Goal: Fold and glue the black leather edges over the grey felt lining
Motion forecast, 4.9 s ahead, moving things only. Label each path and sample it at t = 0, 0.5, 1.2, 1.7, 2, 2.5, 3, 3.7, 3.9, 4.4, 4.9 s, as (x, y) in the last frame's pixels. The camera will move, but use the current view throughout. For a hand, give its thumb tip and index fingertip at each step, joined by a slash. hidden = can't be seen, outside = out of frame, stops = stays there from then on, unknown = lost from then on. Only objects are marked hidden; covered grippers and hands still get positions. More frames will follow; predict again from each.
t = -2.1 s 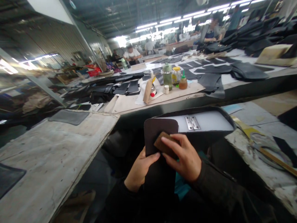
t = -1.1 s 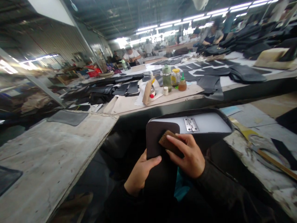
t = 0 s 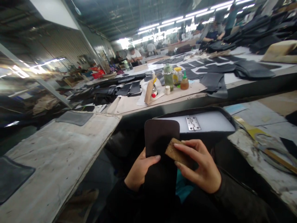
dark leather panel with grey felt backing: (161, 159) (163, 163) (165, 162) (161, 165) (159, 170) (143, 166) (127, 156) (139, 157) (143, 165) (144, 168) (152, 171)
small brown rubbing block: (176, 152) (174, 122) (164, 109) (158, 118) (168, 131) (154, 136) (174, 190) (129, 158) (145, 188) (139, 170) (144, 120)
left hand: (160, 156)/(159, 144) (161, 161)/(161, 147) (166, 165)/(163, 149) (162, 165)/(158, 150) (157, 171)/(155, 154) (136, 156)/(130, 143) (114, 144)/(120, 139) (111, 150)/(133, 141) (112, 154)/(132, 145) (111, 155)/(138, 146) (137, 160)/(140, 150)
right hand: (180, 166)/(177, 148) (175, 131)/(172, 116) (170, 119)/(158, 109) (168, 124)/(158, 114) (175, 136)/(167, 127) (154, 144)/(153, 131) (177, 196)/(172, 186) (131, 168)/(127, 154) (151, 201)/(142, 189) (149, 180)/(136, 169) (153, 131)/(142, 121)

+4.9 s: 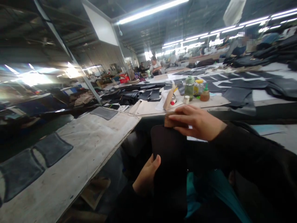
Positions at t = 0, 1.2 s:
dark leather panel with grey felt backing: (170, 167) (148, 153)
small brown rubbing block: (171, 120) (188, 166)
left hand: (159, 154)/(160, 147) (130, 134)/(136, 132)
right hand: (178, 130)/(169, 121) (199, 170)/(186, 160)

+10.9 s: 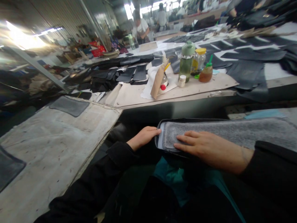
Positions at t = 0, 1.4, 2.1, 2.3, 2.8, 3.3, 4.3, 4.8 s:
dark leather panel with grey felt backing: (227, 135) (216, 141) (217, 140) (215, 138) (219, 140) (220, 142) (222, 139) (223, 139)
black leather bag shell on white hinged form: (225, 152) (215, 154) (216, 154) (213, 152) (217, 154) (218, 157) (220, 151) (220, 152)
left hand: (162, 131)/(157, 138) (156, 130)/(155, 137) (157, 135)/(158, 136) (158, 135)/(158, 138) (158, 136)/(160, 137) (159, 141)/(159, 137) (163, 123)/(156, 125) (162, 119)/(158, 126)
right hand: (190, 150)/(174, 147) (166, 149)/(161, 146) (166, 149)/(161, 147) (167, 149)/(161, 148) (166, 149)/(160, 147) (168, 152)/(170, 154) (163, 134)/(165, 130) (163, 134)/(165, 130)

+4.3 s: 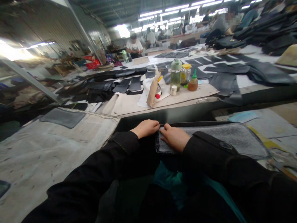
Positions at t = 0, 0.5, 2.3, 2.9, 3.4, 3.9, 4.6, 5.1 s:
dark leather panel with grey felt backing: (211, 136) (212, 137) (213, 140) (211, 132) (209, 133) (213, 129) (200, 134) (201, 133)
black leather bag shell on white hinged form: (211, 147) (211, 148) (214, 154) (208, 145) (207, 142) (219, 135) (200, 140) (200, 139)
left hand: (160, 127)/(155, 130) (160, 124)/(157, 130) (182, 135)/(184, 132) (252, 148)/(260, 149) (249, 153)/(259, 148) (250, 145)/(261, 136) (250, 152)/(257, 148) (252, 150)/(259, 147)

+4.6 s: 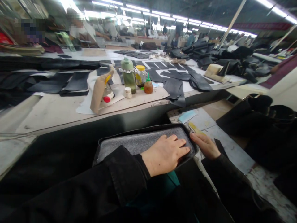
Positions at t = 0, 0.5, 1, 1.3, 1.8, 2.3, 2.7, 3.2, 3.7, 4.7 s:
right hand: (189, 135)/(192, 143) (186, 136)/(194, 142) (189, 133)/(194, 141) (192, 131)/(193, 138) (192, 136)/(191, 136) (189, 137)/(189, 137) (189, 138)/(189, 140) (187, 139)/(190, 142) (188, 141)/(186, 138) (185, 135)/(185, 135)

